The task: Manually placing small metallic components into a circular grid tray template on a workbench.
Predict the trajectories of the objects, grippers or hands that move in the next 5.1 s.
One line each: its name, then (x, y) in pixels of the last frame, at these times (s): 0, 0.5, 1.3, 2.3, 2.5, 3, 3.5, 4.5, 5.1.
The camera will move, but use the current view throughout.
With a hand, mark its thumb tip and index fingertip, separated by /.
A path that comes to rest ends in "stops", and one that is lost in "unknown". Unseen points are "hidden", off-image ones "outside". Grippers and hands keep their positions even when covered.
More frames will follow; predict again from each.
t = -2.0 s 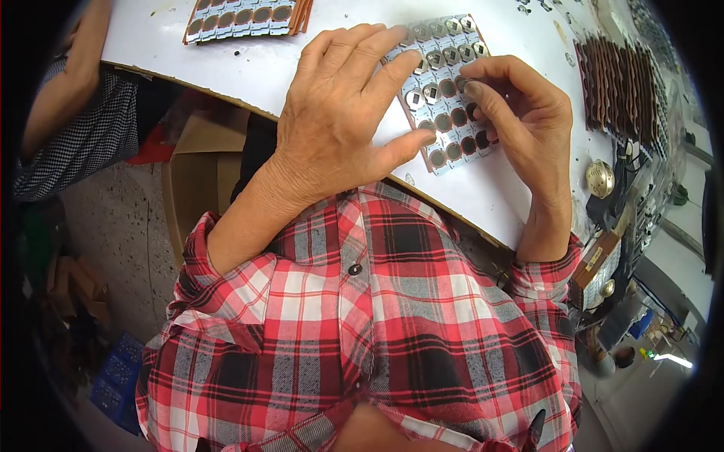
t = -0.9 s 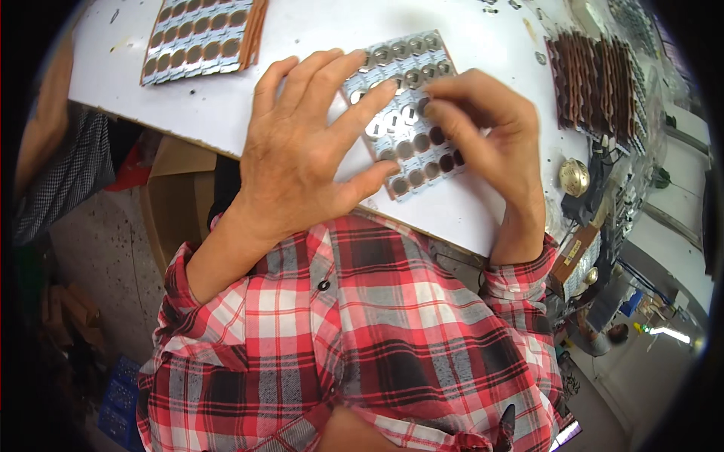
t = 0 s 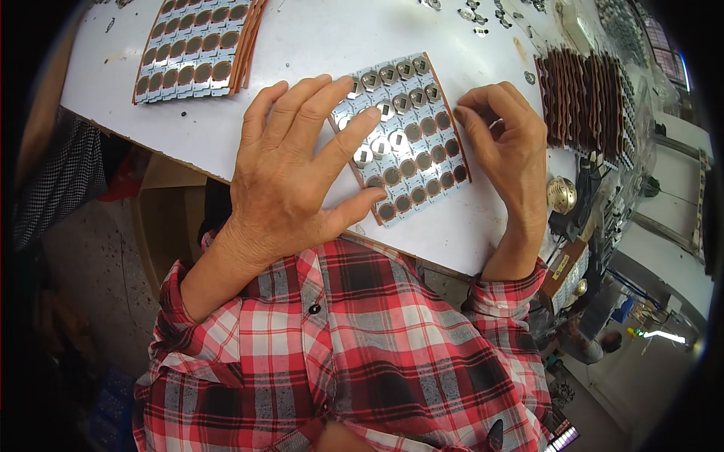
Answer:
small round metal piece: (459, 111) (473, 105) (431, 123) (413, 129) stops
small round metal piece: (529, 77) (529, 77) (529, 77) (529, 77) (529, 77) (512, 81) (439, 122) (431, 125) (430, 121)
left hand: (365, 190)/(376, 117) (361, 185)/(375, 112) (362, 180)/(375, 110) (371, 199)/(372, 105) (371, 202)/(371, 107) (376, 196)/(378, 106) stops
right hand: (467, 110)/(468, 102) (487, 97)/(464, 84) (442, 114)/(435, 96) (419, 130)/(415, 119) (418, 136)/(412, 123) (518, 78)/(516, 69) (442, 117)/(441, 101) (441, 127)/(434, 110) (437, 124)/(440, 106)

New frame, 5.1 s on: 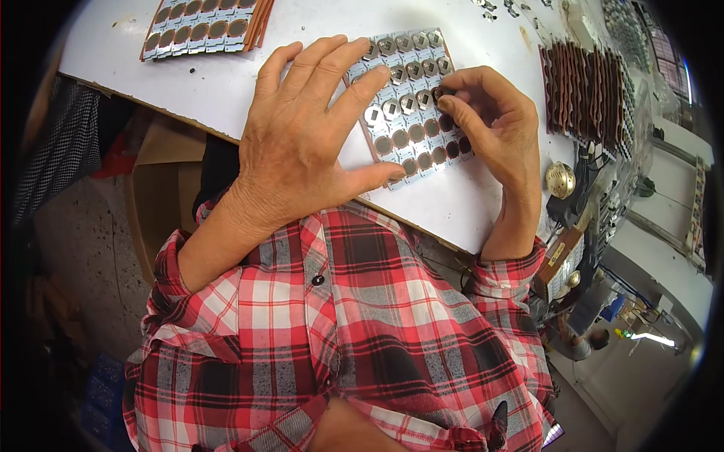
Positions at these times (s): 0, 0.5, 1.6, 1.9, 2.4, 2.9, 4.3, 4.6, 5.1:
small round metal piece: hidden hidden hidden hidden hidden (486, 27) (453, 94) stops
left hand: (379, 165)/(389, 72) (379, 163)/(390, 73) (378, 165)/(383, 79) (381, 160)/(388, 75) (376, 161)/(378, 79) (380, 152)/(373, 73) (381, 178)/(375, 70) (387, 191)/(376, 68) (379, 183)/(380, 65)
right hand: (443, 101)/(447, 85) (445, 102)/(445, 85) (444, 111)/(446, 95) (456, 99)/(454, 78) (451, 84)/(450, 78) (490, 40)/(487, 30) (455, 93)/(454, 82) (454, 97)/(452, 89) (452, 99)/(453, 93)

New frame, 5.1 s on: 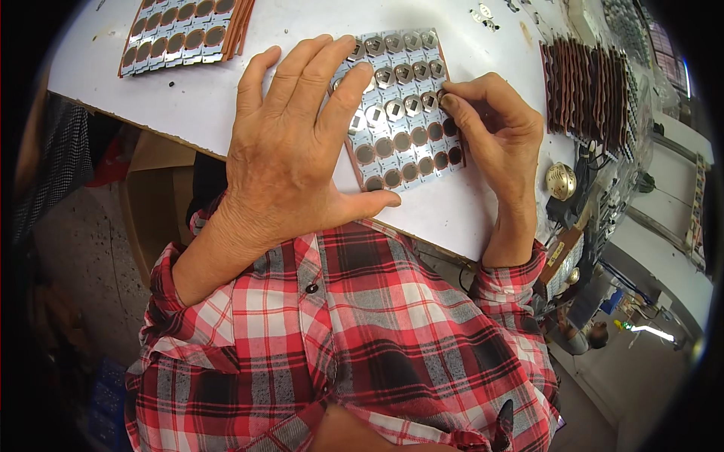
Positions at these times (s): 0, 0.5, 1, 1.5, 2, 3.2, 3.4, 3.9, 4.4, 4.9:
small round metal piece: (443, 98) (440, 102) (435, 74) stops
small round metal piece: hidden hidden (473, 31) (468, 118) (466, 117) (383, 136) (376, 133) (374, 134) (368, 136) (369, 137)
left hand: (373, 190)/(369, 68) (372, 182)/(364, 68) (382, 171)/(361, 60) (374, 160)/(358, 55) (395, 130)/(348, 51) (365, 127)/(345, 40) (358, 114)/(338, 40) (368, 105)/(349, 41) (370, 153)/(370, 52) (370, 154)/(364, 51)
right hand: (448, 100)/(448, 93) (444, 103)/(444, 93) (478, 32)/(475, 20) (491, 119)/(490, 100) (473, 125)/(465, 111) (391, 133)/(387, 112) (392, 130)/(386, 111) (394, 130)/(387, 116) (388, 134)/(386, 123) (499, 30)/(502, 20)

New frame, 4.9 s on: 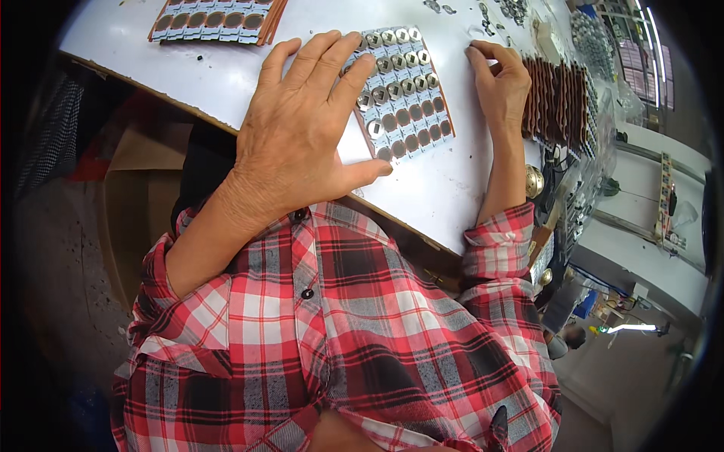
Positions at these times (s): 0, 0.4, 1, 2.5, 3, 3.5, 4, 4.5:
small round metal piece: (471, 51) (450, 74) (444, 79) (390, 128) stops
small round metal piece: hidden hidden hidden hidden hidden (481, 37) (460, 70) (457, 72)
right hand: (476, 52)/(479, 43) (482, 75)/(476, 81) (453, 82)/(455, 72) (401, 129)/(401, 116) (396, 134)/(393, 124) (479, 35)/(480, 20) (472, 74)/(469, 58) (457, 80)/(461, 77)

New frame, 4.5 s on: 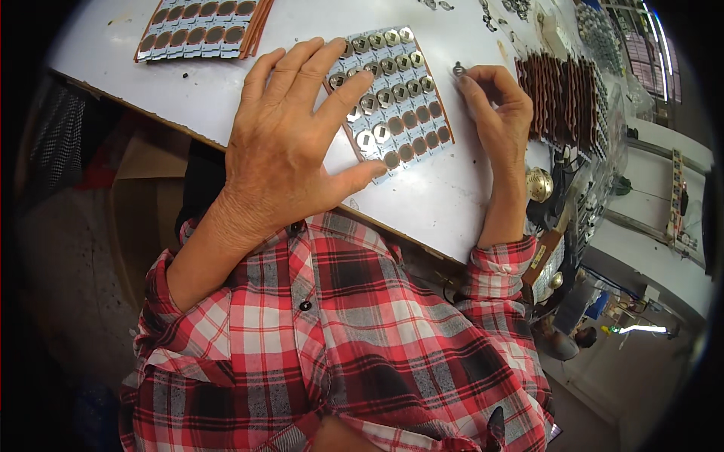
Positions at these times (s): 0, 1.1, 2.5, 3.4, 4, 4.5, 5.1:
small round metal piece: (459, 71) (415, 117) (389, 128) stops
small round metal piece: hidden hidden hidden hidden (450, 60) (491, 81) (478, 79)
left hand: (358, 157)/(368, 78) (379, 121)/(373, 68) (383, 156)/(382, 57) (451, 30)/(453, 29) (440, 49)/(430, 39) (484, 68)/(464, 63) (470, 76)/(455, 84)
right hand: (460, 80)/(464, 76) (420, 117)/(413, 95) (400, 138)/(399, 118) (390, 129)/(388, 114) (482, 86)/(485, 87) (494, 83)/(491, 69) (484, 83)/(481, 69)

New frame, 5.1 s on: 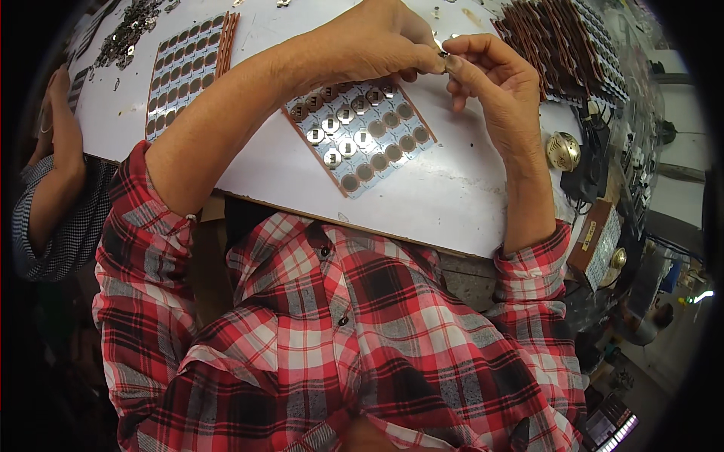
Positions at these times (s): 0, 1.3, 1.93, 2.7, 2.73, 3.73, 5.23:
small round metal piece: (445, 58) hidden (397, 101) (399, 119) (398, 120) (401, 120) (386, 129)
left hand: (435, 59)/(425, 72) (409, 20)/(412, 25) (389, 99)/(387, 65) (386, 124)/(383, 96) (385, 123)/(382, 96) (345, 194)/(341, 137) (368, 188)/(362, 148)
right hand: (449, 60)/(444, 47) (446, 67)/(439, 59) (406, 101)/(388, 89) (419, 80)/(397, 101) (420, 81)/(392, 98) (398, 101)/(394, 93) (396, 129)/(384, 121)

